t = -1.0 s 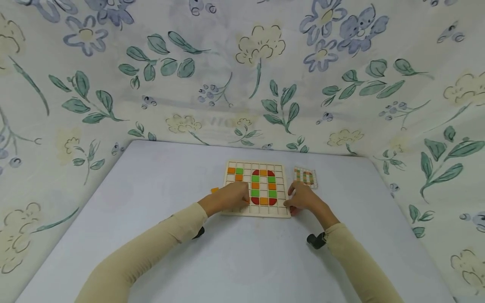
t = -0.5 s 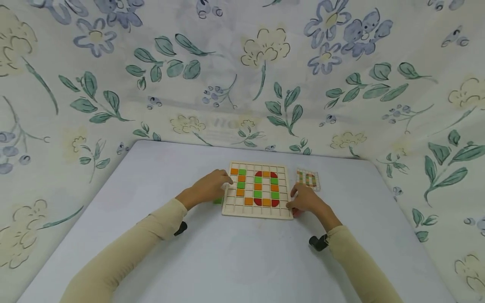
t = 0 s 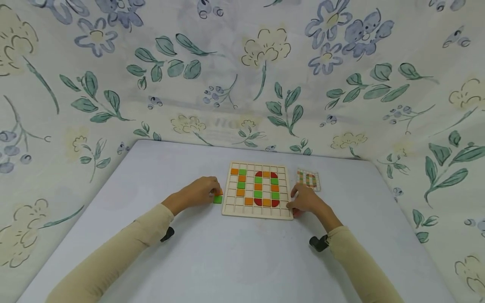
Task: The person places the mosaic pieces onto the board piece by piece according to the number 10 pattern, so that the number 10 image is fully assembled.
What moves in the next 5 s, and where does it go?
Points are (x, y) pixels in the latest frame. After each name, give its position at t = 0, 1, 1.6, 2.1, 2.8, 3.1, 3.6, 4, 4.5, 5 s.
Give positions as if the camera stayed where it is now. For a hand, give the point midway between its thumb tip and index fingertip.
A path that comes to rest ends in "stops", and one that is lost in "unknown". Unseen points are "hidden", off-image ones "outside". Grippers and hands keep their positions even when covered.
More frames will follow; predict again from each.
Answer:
green square mosaic tile: (217, 199) (219, 201) (229, 198) (242, 200) stops
orange square mosaic tile: (214, 191) hidden hidden hidden hidden hidden (219, 191) (222, 191) (229, 197) (229, 201)
left hand: (206, 196) (209, 202) (220, 199) (230, 202) (229, 202) (218, 192) (210, 191) (214, 192) (221, 199) (222, 202)

